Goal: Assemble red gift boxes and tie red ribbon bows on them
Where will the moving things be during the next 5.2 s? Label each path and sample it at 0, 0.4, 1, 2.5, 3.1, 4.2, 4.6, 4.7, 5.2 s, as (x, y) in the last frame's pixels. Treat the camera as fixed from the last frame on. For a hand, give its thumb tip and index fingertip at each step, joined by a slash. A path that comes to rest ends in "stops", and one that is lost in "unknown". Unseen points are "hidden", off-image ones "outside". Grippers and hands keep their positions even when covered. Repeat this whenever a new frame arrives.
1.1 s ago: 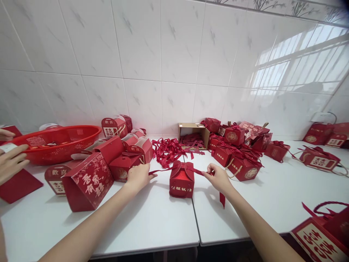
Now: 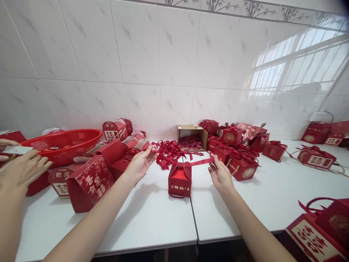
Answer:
small red gift box with gold lettering: (180, 181) (180, 181) (181, 185) (182, 186) (182, 186) (185, 195) (185, 198) (185, 197) (186, 193)
red satin ribbon: (183, 164) (185, 161) (184, 149) (183, 173) (183, 175) (184, 179) stops
left hand: (152, 148)/(156, 147) (158, 131)/(160, 134) (181, 120)/(180, 119) (149, 170)/(153, 171) (168, 176)/(166, 177) (179, 179)/(185, 183) (181, 179)/(187, 183) (181, 179)/(186, 183) (174, 177)/(175, 182)
right hand: (214, 155)/(211, 155) (206, 136)/(204, 133) (189, 121)/(188, 123) (222, 173)/(220, 170) (197, 178)/(201, 178) (187, 181)/(188, 184) (189, 184)/(188, 185) (188, 183)/(188, 184) (196, 180)/(196, 181)

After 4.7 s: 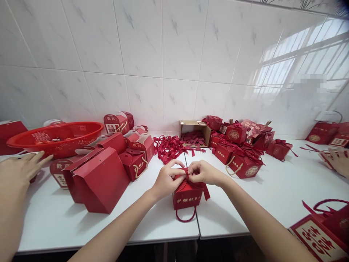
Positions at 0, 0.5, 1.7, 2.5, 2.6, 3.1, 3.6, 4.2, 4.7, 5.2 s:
small red gift box with gold lettering: (188, 193) (189, 189) (188, 189) (231, 157) (231, 156) (235, 151) stops
red satin ribbon: (187, 175) (188, 176) (188, 177) (233, 149) (233, 148) (238, 143) stops
large plain red tapered gift box: (102, 180) (102, 180) (102, 180) (102, 180) (102, 180) (102, 180) (102, 180) (152, 156) (179, 133) (176, 137)
left hand: (183, 175)/(188, 179) (177, 173)/(177, 178) (178, 171)/(178, 172) (177, 177)/(177, 167) (177, 178)/(177, 167) (169, 172)/(168, 158) (114, 169)/(73, 157) (152, 142)/(128, 114) (179, 126)/(154, 87) (176, 126)/(165, 105)
right hand: (190, 179)/(190, 181) (198, 176)/(199, 178) (195, 192)/(192, 178) (231, 157)/(234, 150) (232, 156)/(235, 150) (204, 154)/(209, 143) (195, 165)/(195, 154) (199, 126)/(193, 118) (195, 118)/(203, 102) (189, 121)/(191, 112)

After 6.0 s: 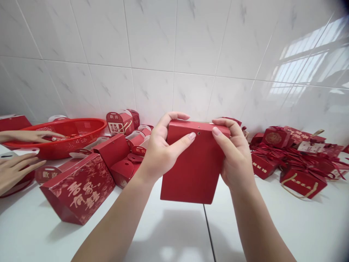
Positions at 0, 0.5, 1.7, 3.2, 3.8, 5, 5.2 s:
large plain red tapered gift box: (194, 162) (194, 158) (225, 182) (227, 176) (210, 167) (208, 181) (207, 182)
left hand: (196, 133)/(190, 120) (197, 139)/(194, 118) (229, 170)/(224, 175) (230, 177)/(240, 180) (193, 149)/(204, 140) (200, 156)/(202, 160) (197, 157)/(201, 160)
right hand: (216, 129)/(215, 124) (215, 127)/(213, 124) (235, 131)/(241, 155) (252, 137)/(256, 166) (223, 142)/(231, 154) (214, 165)/(210, 173) (214, 166)/(208, 174)

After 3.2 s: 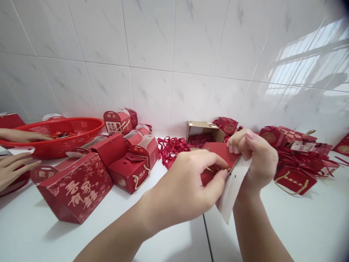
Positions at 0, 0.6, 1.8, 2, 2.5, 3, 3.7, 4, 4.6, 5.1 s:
large plain red tapered gift box: (222, 173) (206, 165) (205, 179) (204, 180) (201, 178) (202, 177) (208, 180) (206, 182) (206, 189) (207, 183)
left hand: (225, 174)/(234, 177) (191, 147)/(201, 140) (197, 154)/(199, 158) (195, 156)/(198, 159) (192, 156)/(198, 157) (194, 154)/(197, 157) (198, 160)/(203, 162) (197, 163)/(208, 161) (202, 167)/(212, 171) (204, 166)/(205, 165)
right hand: (246, 136)/(250, 163) (220, 141)/(226, 152) (211, 163)/(207, 171) (210, 164)/(205, 172) (207, 161)/(202, 167) (204, 160)/(200, 167) (207, 164)/(210, 168) (210, 163)/(205, 167) (211, 167)/(207, 173) (210, 163)/(205, 171)

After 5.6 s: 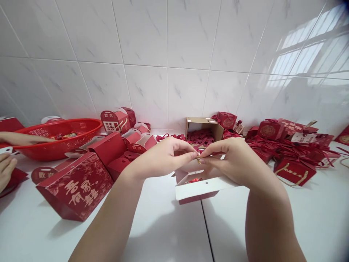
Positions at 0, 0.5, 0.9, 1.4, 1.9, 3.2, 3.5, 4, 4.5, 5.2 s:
large plain red tapered gift box: (201, 181) (200, 185) (201, 186) (197, 183) (202, 175) (202, 175) (202, 175) (202, 175) (199, 165) (199, 149)
gold handle strap with stud: hidden hidden hidden (183, 146) (193, 159) (220, 171) (226, 175) (238, 178) (266, 181) (203, 156)
left hand: (198, 156)/(200, 163) (201, 157)/(187, 171) (195, 162)/(202, 167) (184, 135)/(194, 136) (192, 146)/(209, 146) (203, 150)/(206, 141) (199, 147)/(204, 146) (204, 135)/(208, 143) (199, 151)/(194, 151) (194, 132)/(170, 106)
right hand: (203, 159)/(199, 164) (202, 160)/(200, 165) (204, 161)/(202, 166) (198, 161)/(199, 164) (203, 138)/(189, 138) (210, 149)/(213, 142) (208, 150)/(211, 142) (218, 144)/(216, 137) (264, 130)/(265, 127) (208, 133)/(211, 130)

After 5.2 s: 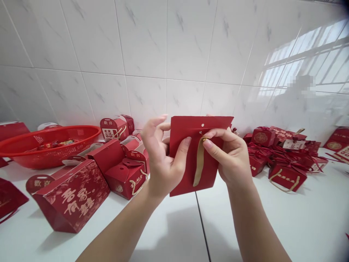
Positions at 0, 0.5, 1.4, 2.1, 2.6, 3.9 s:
large plain red tapered gift box: (195, 155) (194, 159) (191, 160) (202, 150) (197, 165) (202, 163)
gold handle strap with stud: (199, 162) (197, 164) (203, 157) (190, 145) (161, 137) (182, 158)
left hand: (191, 140)/(170, 119) (185, 138)/(186, 125) (189, 144)/(192, 140) (194, 145)/(179, 124) (152, 125)/(133, 112) (195, 153)/(202, 148)
right hand: (203, 141)/(206, 139) (201, 144)/(203, 144) (200, 142)/(206, 132) (207, 140)/(219, 139) (201, 160)/(213, 155) (202, 163)/(213, 159)

